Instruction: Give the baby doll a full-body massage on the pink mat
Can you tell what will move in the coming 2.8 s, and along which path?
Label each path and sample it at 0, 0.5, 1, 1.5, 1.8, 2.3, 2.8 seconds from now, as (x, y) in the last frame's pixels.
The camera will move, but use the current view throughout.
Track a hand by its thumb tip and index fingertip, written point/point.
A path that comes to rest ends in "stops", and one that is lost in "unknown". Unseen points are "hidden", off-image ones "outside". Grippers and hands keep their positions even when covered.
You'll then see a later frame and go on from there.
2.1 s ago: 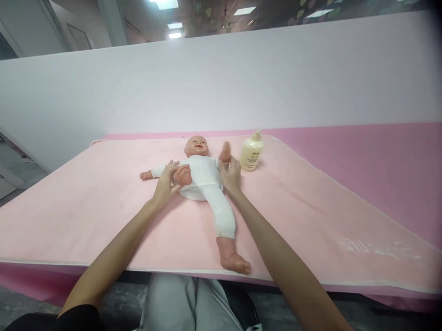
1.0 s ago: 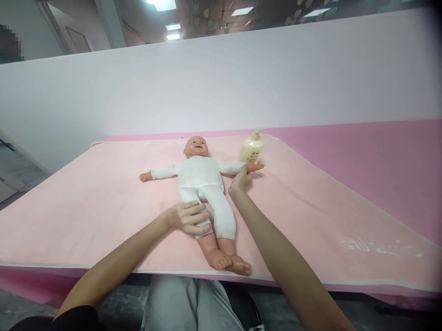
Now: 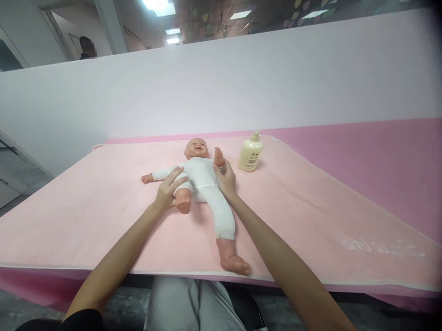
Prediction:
left hand: (190, 200)/(188, 178) (206, 225)/(211, 215) (204, 219)/(208, 215) (205, 223)/(207, 217) (192, 204)/(197, 203) (195, 190)/(195, 174) (193, 205)/(192, 194)
right hand: (216, 166)/(218, 160) (242, 164)/(239, 163) (245, 165)/(242, 163) (250, 166)/(247, 165) (245, 163)/(243, 162) (211, 171)/(211, 159) (229, 161)/(230, 160)

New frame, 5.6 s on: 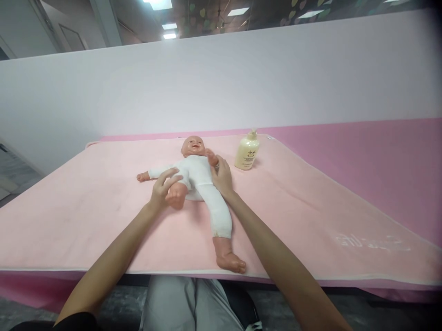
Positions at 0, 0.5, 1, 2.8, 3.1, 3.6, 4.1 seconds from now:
left hand: (182, 191)/(181, 180) (187, 202)/(185, 187) (192, 209)/(194, 211) (174, 190)/(175, 179) (172, 179)/(171, 176) (176, 165)/(166, 162) (174, 165)/(156, 154)
right hand: (213, 166)/(214, 157) (225, 161)/(227, 157) (236, 160)/(234, 160) unknown

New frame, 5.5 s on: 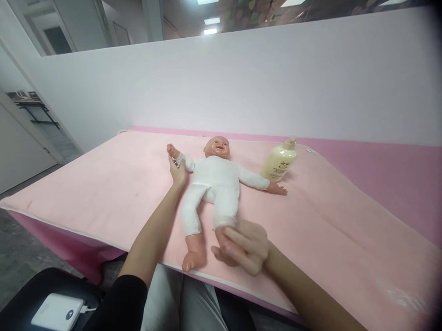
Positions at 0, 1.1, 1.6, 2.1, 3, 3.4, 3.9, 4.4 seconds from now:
right hand: (215, 243)/(224, 249) (203, 267)/(202, 260) (192, 264)/(193, 256) (234, 197)/(247, 183) (210, 259)/(204, 257) (240, 195)/(240, 183) (214, 240)/(213, 231) (223, 246)/(219, 238)

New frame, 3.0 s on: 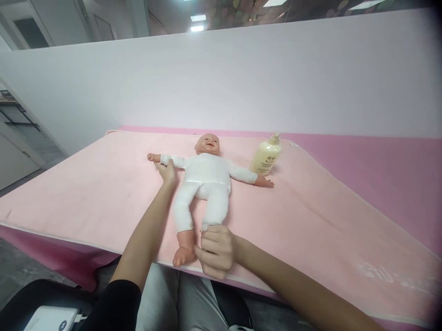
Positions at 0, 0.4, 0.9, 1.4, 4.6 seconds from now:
right hand: (204, 255)/(199, 253) (230, 190)/(230, 179) (207, 236)/(206, 227) (216, 241)/(211, 233) (202, 244)/(203, 238)

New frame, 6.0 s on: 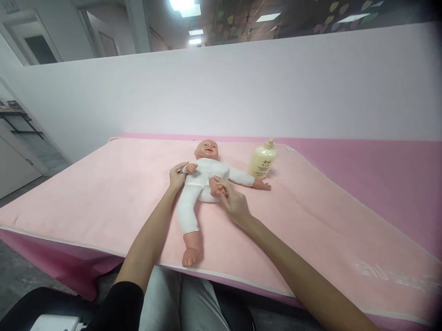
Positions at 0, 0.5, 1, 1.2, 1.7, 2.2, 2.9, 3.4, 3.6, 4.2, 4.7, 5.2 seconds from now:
left hand: (189, 172)/(188, 164) (175, 164)/(172, 162) (190, 171)/(189, 161) (186, 167)/(182, 161) (176, 162)/(171, 163) (175, 160)/(172, 162) (165, 166)/(162, 166) (167, 171)/(162, 171) (163, 167)/(162, 171) (157, 165)/(161, 168) (160, 166)/(161, 169) (149, 166)/(161, 168)
right hand: (219, 191)/(216, 180) (196, 259)/(206, 255) (218, 193)/(213, 185) (217, 222)/(211, 221) (220, 242)/(208, 240) (234, 180)/(232, 177) (264, 174)/(261, 173) (256, 179)/(263, 180) (258, 176)/(262, 181) (269, 170)/(262, 180) (256, 174)/(260, 179) (265, 173)/(262, 181)

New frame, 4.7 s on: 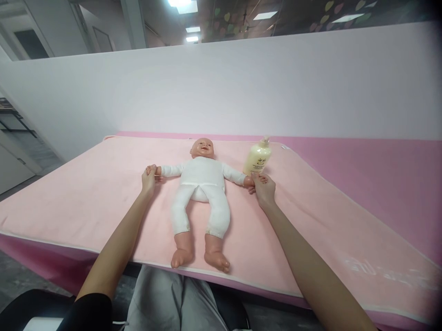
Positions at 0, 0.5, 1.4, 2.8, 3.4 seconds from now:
left hand: (155, 165)/(156, 167) (143, 164)/(156, 166) (154, 164)/(156, 169) (156, 165)/(157, 169) (149, 165)/(159, 169)
right hand: (250, 172)/(254, 177) (259, 171)/(257, 179) (250, 174)/(253, 177) stops

